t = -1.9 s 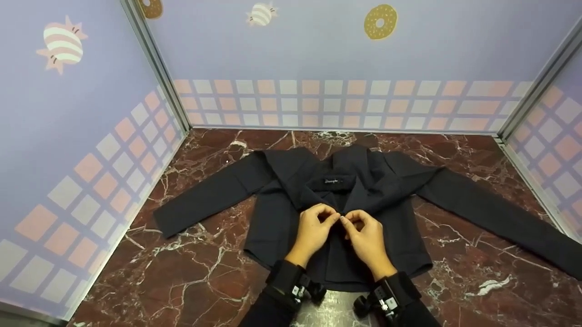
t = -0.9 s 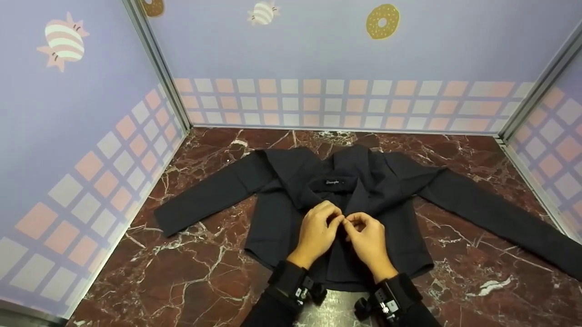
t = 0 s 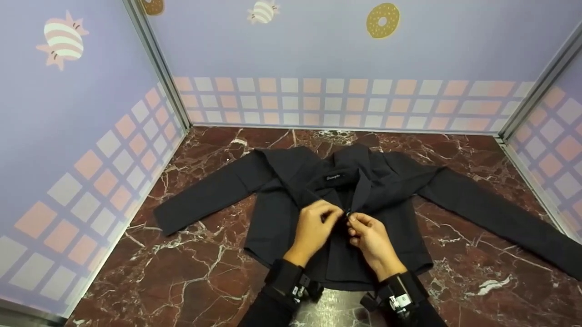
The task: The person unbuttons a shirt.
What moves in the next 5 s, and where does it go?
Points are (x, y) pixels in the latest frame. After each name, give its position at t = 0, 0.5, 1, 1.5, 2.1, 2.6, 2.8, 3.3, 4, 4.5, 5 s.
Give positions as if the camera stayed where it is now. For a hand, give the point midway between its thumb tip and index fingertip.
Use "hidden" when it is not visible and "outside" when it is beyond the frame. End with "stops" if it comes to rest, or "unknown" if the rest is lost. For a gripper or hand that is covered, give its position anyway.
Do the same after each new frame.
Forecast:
black button-up shirt: (341, 200) (343, 199) (342, 206) (342, 207) (339, 205) (343, 209) (341, 216) (338, 222) (339, 228) stops
left hand: (339, 208) (340, 210) (325, 199) (320, 201) (326, 202) (334, 202) (331, 199) (326, 201) (338, 207) stops
right hand: (345, 215) (343, 213) (359, 206) (372, 203) (346, 214) (359, 199) (346, 203) (347, 208) (341, 210) stops

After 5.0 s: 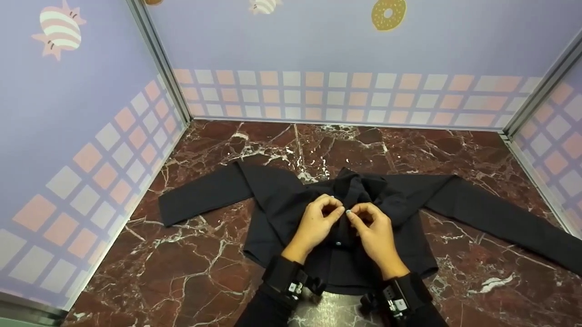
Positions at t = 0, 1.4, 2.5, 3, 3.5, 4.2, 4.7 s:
left hand: (341, 205) (342, 204) (343, 203) (331, 195) (312, 185) (340, 216) (336, 202)
right hand: (345, 209) (345, 208) (345, 207) (356, 202) (374, 196) (371, 197) (366, 196)

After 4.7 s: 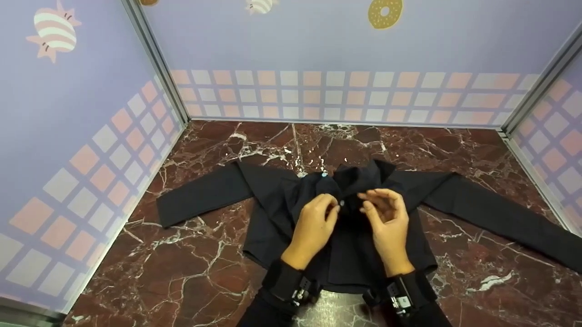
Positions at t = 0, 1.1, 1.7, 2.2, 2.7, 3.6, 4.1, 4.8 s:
right hand: (364, 195) (342, 209) stops

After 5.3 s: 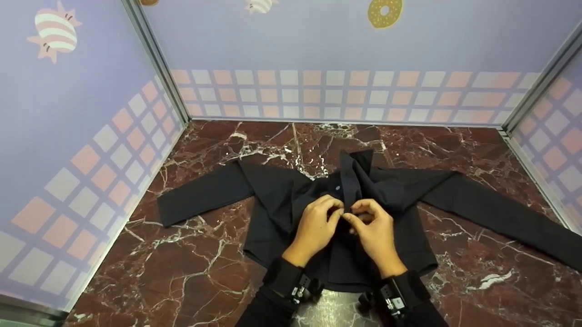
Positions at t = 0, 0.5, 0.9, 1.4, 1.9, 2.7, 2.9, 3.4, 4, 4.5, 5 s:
black button-up shirt: (343, 227) (339, 216) (342, 200) (344, 211) (340, 221) (341, 226) stops
left hand: (341, 203) (328, 166) (336, 127) (336, 165) (337, 185) (339, 205) (340, 206) (339, 206) (337, 202) (338, 206) (340, 210)
right hand: (345, 206) (354, 172) (351, 125) (359, 140) (344, 176) (343, 205) (343, 208) (343, 206) (341, 210) (343, 210) (346, 206)

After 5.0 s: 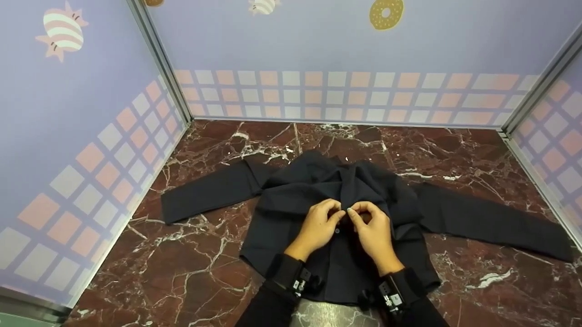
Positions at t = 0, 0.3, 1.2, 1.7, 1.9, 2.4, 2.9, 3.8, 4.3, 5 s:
left hand: (341, 209) (341, 209) (337, 203) (339, 206) (340, 207) (340, 204) (342, 203) (312, 183) (341, 206) (336, 197)
right hand: (346, 206) (344, 206) (343, 207) (344, 206) (346, 206) (344, 206) (345, 206) (376, 190) (374, 193) (357, 198)

